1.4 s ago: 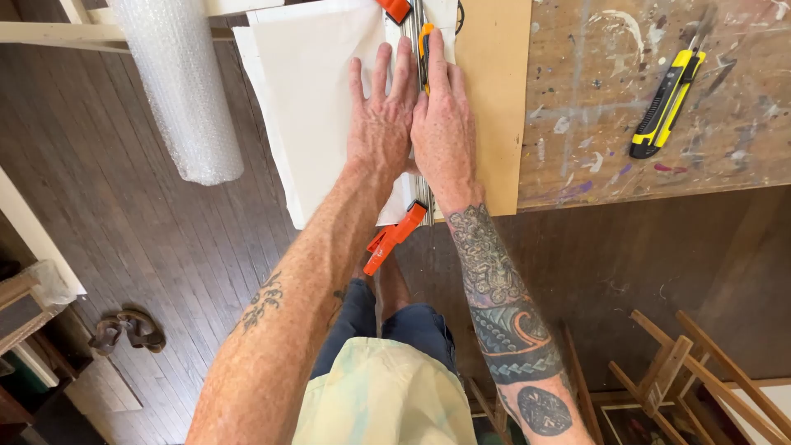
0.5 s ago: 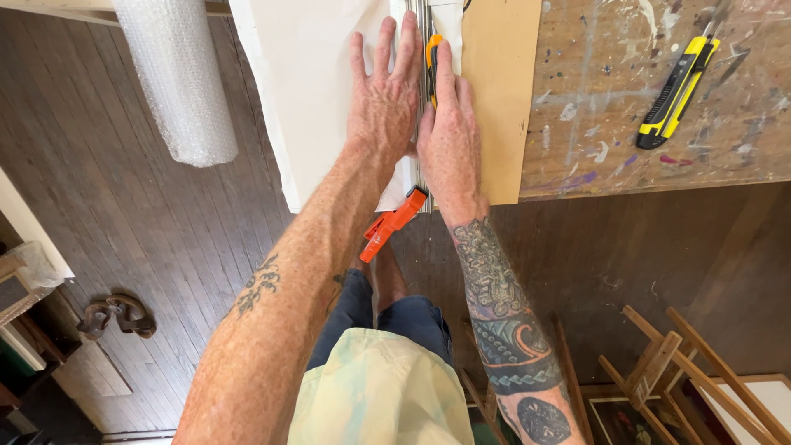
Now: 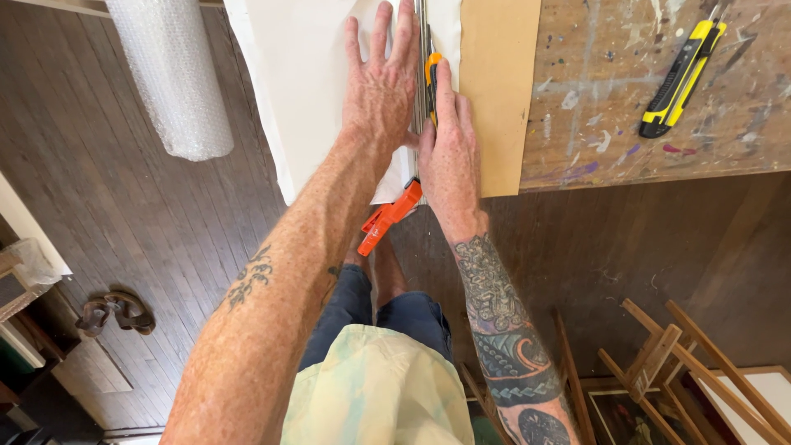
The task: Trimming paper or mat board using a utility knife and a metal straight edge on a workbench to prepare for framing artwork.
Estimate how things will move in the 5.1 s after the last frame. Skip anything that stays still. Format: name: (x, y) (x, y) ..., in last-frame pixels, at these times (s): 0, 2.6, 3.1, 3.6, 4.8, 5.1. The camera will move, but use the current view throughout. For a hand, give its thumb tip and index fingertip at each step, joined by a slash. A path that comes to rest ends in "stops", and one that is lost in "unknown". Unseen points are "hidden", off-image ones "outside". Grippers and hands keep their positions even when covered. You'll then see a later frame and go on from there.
orange and black utility knife: (431, 91) (441, 235) (444, 244) (460, 246) outside outside
right hand: (431, 127)/(447, 62) (439, 258)/(447, 219) (441, 270)/(451, 231) (454, 266)/(470, 227) (432, 38)/outside (432, 39)/outside

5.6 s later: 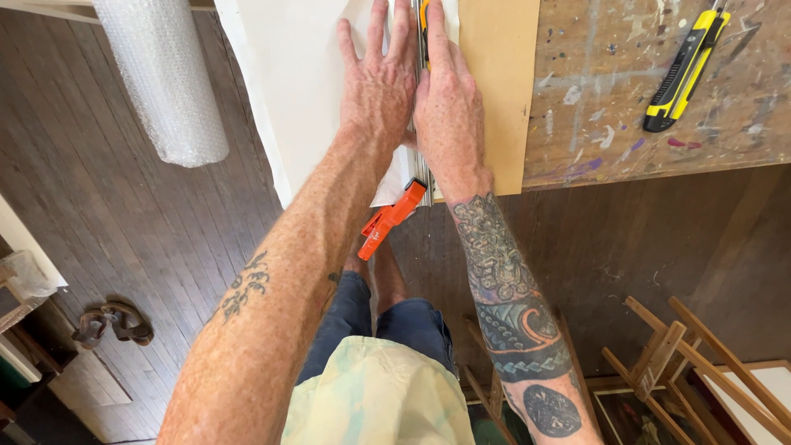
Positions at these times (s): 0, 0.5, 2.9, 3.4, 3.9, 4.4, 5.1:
orange and black utility knife: (424, 32) (427, 65) (439, 241) (439, 245) (469, 219) (423, 5) (418, 14)
left hand: (405, 126)/(412, 15) (406, 126)/(413, 19) (417, 155)/(406, 31) (417, 158)/(408, 28) (418, 158)/(409, 21) (415, 148)/(416, 15) (414, 138)/(412, 18)
right hand: (428, 76)/(435, 2) (429, 109)/(438, 41) (438, 276)/(445, 235) (437, 280)/(444, 240) (462, 239)/(478, 196) (424, 43)/outside (420, 50)/outside

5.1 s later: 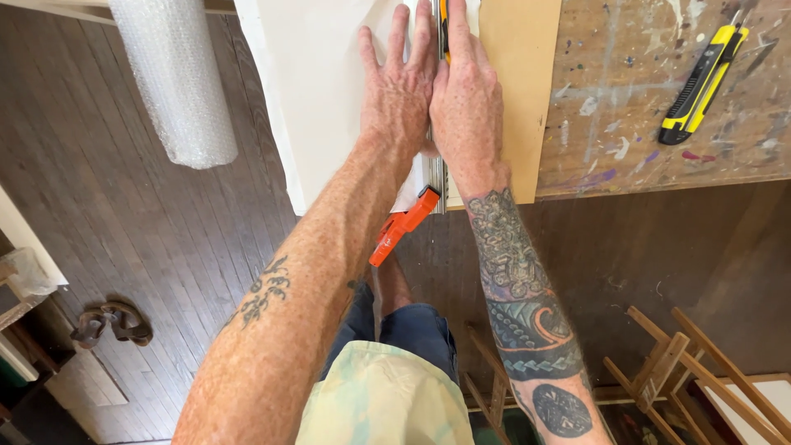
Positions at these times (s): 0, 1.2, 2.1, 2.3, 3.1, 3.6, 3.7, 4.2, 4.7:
orange and black utility knife: (445, 25) (449, 154) (454, 242) (456, 248) (486, 245) (465, 27) (460, 24) (453, 24) (452, 52)
left hand: (431, 146)/(434, 27) (432, 161)/(428, 29) (435, 163)/(427, 41) (434, 163)/(428, 40) (439, 163)/(434, 31) (434, 159)/(436, 21) (430, 155)/(444, 26) (435, 153)/(448, 29) (425, 140)/(437, 25)
right hand: (444, 60)/outside (450, 189)/(459, 139) (451, 274)/(461, 234) (454, 281)/(463, 241) (479, 266)/(496, 226) (460, 45)/outside (455, 43)/outside (452, 46)/outside (453, 88)/(466, 17)

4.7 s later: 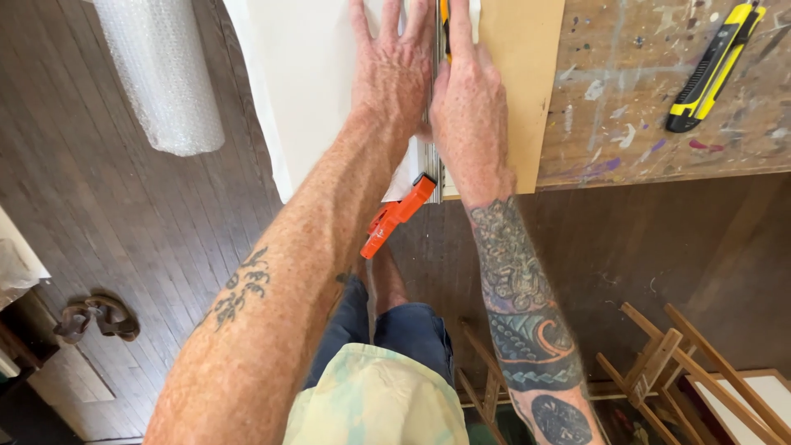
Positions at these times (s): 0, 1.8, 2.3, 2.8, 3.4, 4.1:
orange and black utility knife: (446, 25) (452, 236) (454, 239) (485, 190) outside (446, 4)
right hand: (447, 66)/outside (447, 271)/(460, 225) (450, 277)/(461, 230) (476, 211)/(494, 161) (444, 6)/outside (443, 43)/outside

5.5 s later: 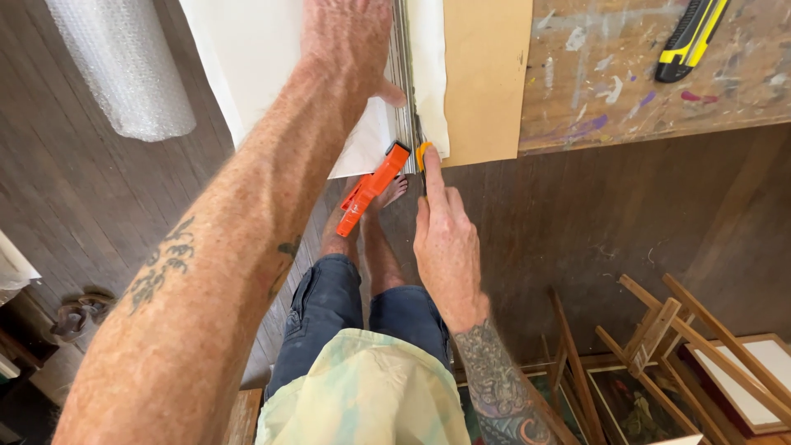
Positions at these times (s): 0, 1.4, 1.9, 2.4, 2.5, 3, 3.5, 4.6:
orange and black utility knife: (423, 168) (428, 210) (431, 212) (472, 167) (466, 93) outside outside outside
right hand: (423, 205)/(432, 152) (427, 247)/(435, 199) (429, 249)/(436, 203) (468, 191)/(480, 137) (455, 129)/(481, 61) outside outside outside

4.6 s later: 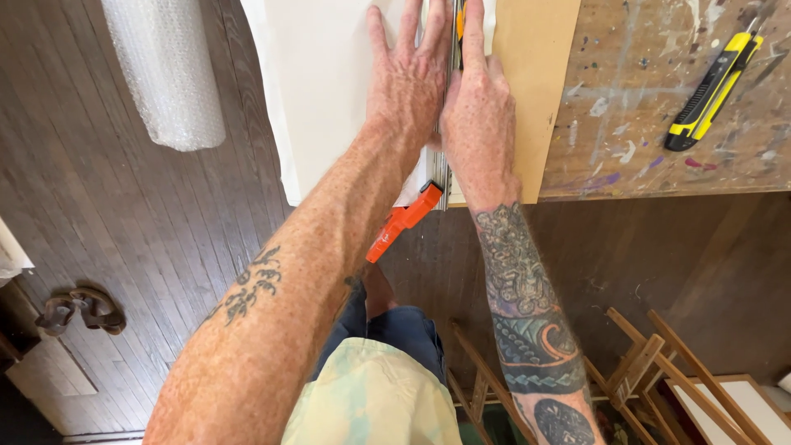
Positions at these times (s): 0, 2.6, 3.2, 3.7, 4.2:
orange and black utility knife: (460, 35) (512, 166) (476, 4) (468, 11) (469, 39)
left hand: (431, 122)/(449, 7) (446, 156)/(456, 26) (427, 135)/(469, 26) (424, 148)/(465, 23) (429, 160)/(457, 35)
right hand: (454, 73)/outside (499, 189)/(532, 135) (478, 30)/outside (468, 28)/outside (469, 72)/(481, 5)

